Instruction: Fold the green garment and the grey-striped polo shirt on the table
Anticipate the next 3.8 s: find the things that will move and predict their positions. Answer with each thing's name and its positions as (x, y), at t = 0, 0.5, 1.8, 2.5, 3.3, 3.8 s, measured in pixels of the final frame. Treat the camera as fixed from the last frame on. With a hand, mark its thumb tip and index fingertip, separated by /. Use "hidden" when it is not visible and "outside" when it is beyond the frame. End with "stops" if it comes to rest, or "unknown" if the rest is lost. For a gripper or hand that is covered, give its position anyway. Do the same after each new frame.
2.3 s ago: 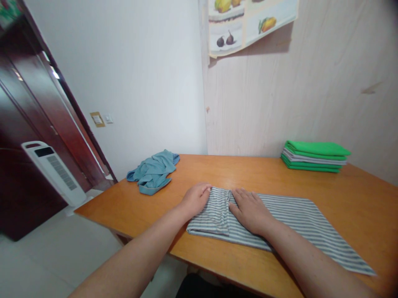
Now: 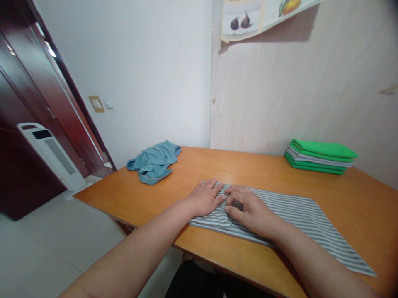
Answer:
left hand: (225, 199)/(224, 186) (213, 179)/(216, 176) (227, 192)/(223, 192) (224, 182)/(224, 188) (225, 188)/(230, 187) (228, 201)/(230, 195)
right hand: (229, 210)/(228, 210) (235, 203)/(232, 203) (243, 188)/(241, 192) (243, 189)/(240, 193) (237, 220)/(232, 220) (239, 232)/(235, 236)

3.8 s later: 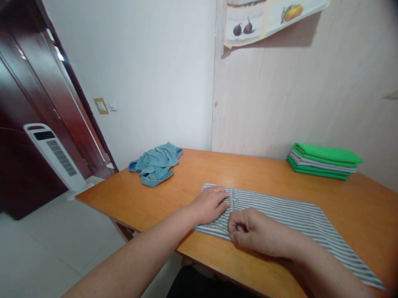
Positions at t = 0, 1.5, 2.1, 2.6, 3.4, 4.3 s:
grey-striped polo shirt: (277, 219) (270, 222) (260, 221) (260, 218) stops
left hand: (230, 205)/(231, 199) (240, 207)/(242, 196) (238, 200)/(242, 195) (231, 200)/(240, 198) stops
right hand: (240, 238)/(236, 242) (248, 191)/(249, 198) (248, 195)/(249, 201) (240, 222)/(241, 229) (235, 223)/(239, 233) (239, 225)/(242, 232)

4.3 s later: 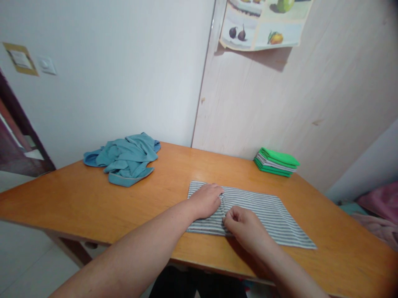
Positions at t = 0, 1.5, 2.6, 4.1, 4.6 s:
grey-striped polo shirt: (244, 211) (238, 212) (241, 213) (227, 212) (227, 212)
left hand: (217, 199)/(225, 197) (234, 221)/(228, 198) (235, 221)/(229, 198) unknown
right hand: (227, 220)/(230, 226) (287, 208)/(292, 217) (276, 206)/(283, 212) (237, 205)/(231, 201) (241, 194)/(237, 193)

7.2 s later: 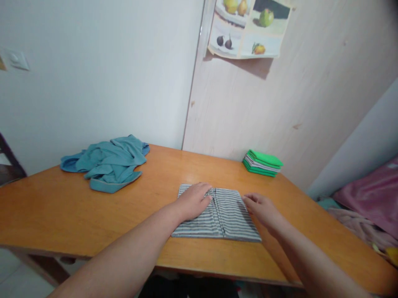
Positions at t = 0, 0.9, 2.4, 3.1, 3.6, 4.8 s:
grey-striped polo shirt: (215, 214) (217, 214) (199, 212) (214, 213) stops
left hand: (212, 199)/(215, 193) (196, 184)/(198, 187) (191, 190)/(192, 190) (190, 190)/(187, 194) (190, 203)/(200, 195) (193, 223)/(208, 209)
right hand: (240, 197)/(239, 200) (239, 206)/(245, 209) (208, 207)/(209, 206) (242, 208)/(238, 202) (245, 220)/(239, 211) (247, 224)/(247, 235)

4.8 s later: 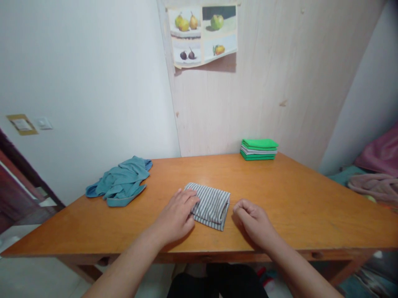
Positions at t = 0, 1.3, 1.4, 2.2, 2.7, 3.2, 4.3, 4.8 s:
left hand: (190, 217)/(201, 203) (206, 206)/(213, 199) (207, 208)/(212, 199) (208, 212)/(213, 207) (208, 217)/(217, 211) (208, 214)/(213, 206) (209, 223)/(215, 217) (215, 225)/(214, 215)
right hand: (236, 209)/(238, 218) (231, 208)/(222, 204) (229, 209)/(219, 202) (230, 200)/(227, 201) (236, 198)/(232, 194) (230, 201)/(226, 195) (231, 194)/(228, 197) (228, 198)/(228, 196)

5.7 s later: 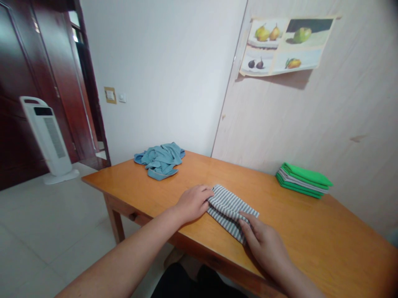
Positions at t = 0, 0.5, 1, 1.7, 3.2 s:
left hand: (206, 202)/(215, 197) (206, 201)/(207, 203) (204, 208)/(208, 205) (234, 209)/(229, 193) (232, 212)/(232, 195)
right hand: (243, 224)/(238, 216) (246, 235)/(237, 222) (241, 243)/(234, 225) (240, 246)/(233, 223) (268, 214)/(263, 207)

